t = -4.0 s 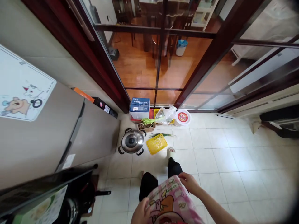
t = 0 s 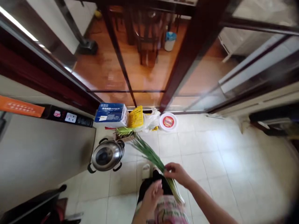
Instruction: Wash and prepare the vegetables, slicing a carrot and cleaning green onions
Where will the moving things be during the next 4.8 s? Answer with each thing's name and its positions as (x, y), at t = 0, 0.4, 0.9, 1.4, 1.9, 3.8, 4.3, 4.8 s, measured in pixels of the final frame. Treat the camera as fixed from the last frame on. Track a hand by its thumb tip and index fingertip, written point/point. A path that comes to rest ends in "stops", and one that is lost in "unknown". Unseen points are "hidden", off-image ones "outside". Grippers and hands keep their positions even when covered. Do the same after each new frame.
bunch of green onions: (158, 164) (230, 207) outside outside outside outside outside outside
right hand: (164, 179)/(164, 176) outside unknown

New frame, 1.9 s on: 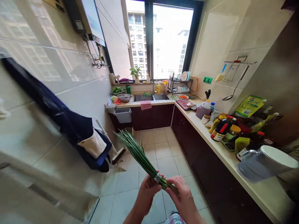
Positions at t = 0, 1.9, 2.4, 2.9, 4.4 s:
bunch of green onions: (147, 166) (140, 97) (139, 96) (135, 95) (129, 95)
white-handled kitchen scissors: hidden hidden hidden (150, 94) (142, 97)
plastic tape band: (158, 179) (141, 97) (140, 96) (138, 95) (134, 97)
left hand: (161, 184)/(159, 171) (143, 96)/(140, 99) (142, 94)/(139, 97) (141, 94)/(137, 96) (137, 97)/(134, 97)

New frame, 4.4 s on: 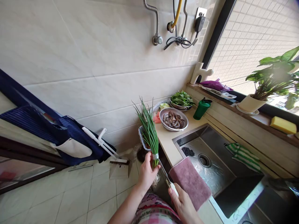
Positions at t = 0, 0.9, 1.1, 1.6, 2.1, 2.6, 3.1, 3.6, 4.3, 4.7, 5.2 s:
bunch of green onions: (152, 140) (151, 141) (151, 140) (153, 140) (149, 147) (138, 152) (120, 148) (117, 149) (124, 139) (128, 135) (129, 143)
white-handled kitchen scissors: (169, 182) (170, 181) (170, 180) (170, 180) (173, 163) (152, 153) (156, 138) (148, 136) (149, 131) stops
plastic tape band: (156, 156) (156, 157) (157, 158) (158, 160) (154, 154) (150, 149) (147, 144) hidden hidden hidden hidden
left hand: (159, 165)/(154, 153) (162, 166)/(154, 153) (161, 167)/(154, 154) (162, 168)/(155, 155) (160, 167)/(152, 155) (145, 172)/(142, 157) (128, 152)/(127, 148) (122, 148)/(118, 145) (131, 136)/(129, 136) (131, 139)/(134, 141) (139, 138)/(140, 140)
right hand: (168, 189)/(170, 196) (168, 188)/(168, 195) (169, 186)/(167, 193) (169, 185)/(167, 193) (165, 172)/(168, 168) (145, 162)/(147, 159) (151, 144)/(152, 143) (151, 142)/(149, 140) (140, 134)/(142, 134) stops

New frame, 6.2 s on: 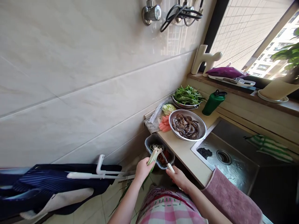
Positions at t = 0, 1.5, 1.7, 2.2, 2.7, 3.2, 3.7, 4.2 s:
bunch of green onions: (145, 171) (147, 171) (148, 168) (149, 167) (149, 168) (150, 166) (133, 182) (133, 181)
white-handled kitchen scissors: (168, 164) (168, 166) (167, 166) (167, 167) (167, 167) (169, 170) (167, 167) (166, 167)
left hand: (153, 162)/(152, 164) (154, 163)/(153, 165) (154, 164)/(154, 165) (155, 165)/(154, 165) (155, 165)/(154, 167) (154, 163)/(154, 158) (155, 164)/(156, 155) (154, 165)/(156, 158)
right hand: (167, 169)/(170, 174) (168, 172)/(171, 175) (167, 174)/(170, 175) (166, 173)/(170, 174) (167, 172)/(170, 174) (169, 178)/(172, 178) (166, 174)/(170, 175) (165, 174)/(169, 175)

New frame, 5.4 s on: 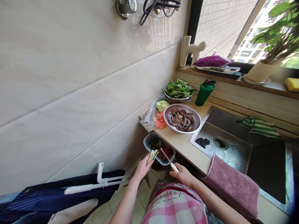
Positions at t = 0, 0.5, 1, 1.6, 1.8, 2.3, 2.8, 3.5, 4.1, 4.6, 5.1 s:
bunch of green onions: (148, 164) (145, 168) (145, 174) (156, 177) (160, 181) (180, 160) (253, 165) outside outside outside outside
white-handled kitchen scissors: (171, 162) (166, 166) (168, 158) (176, 158) (176, 160) (228, 176) outside outside outside outside outside
left hand: (154, 160)/(152, 153) (154, 162)/(154, 153) (152, 158)/(151, 153) (160, 153)/(160, 156) (163, 159)/(161, 159) (188, 158)/(185, 157) (250, 137)/(260, 136) outside outside outside outside
right hand: (171, 173)/(173, 173) (166, 174)/(170, 174) (172, 166)/(175, 159) (182, 165)/(184, 158) (181, 169)/(182, 162) (235, 195)/(234, 187) outside outside outside outside outside

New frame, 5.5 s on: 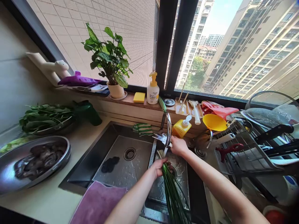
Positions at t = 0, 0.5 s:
bunch of green onions: (171, 188) (171, 197)
white-handled kitchen scissors: (164, 139) (163, 148)
right hand: (172, 146)/(171, 141) (169, 154)/(167, 142)

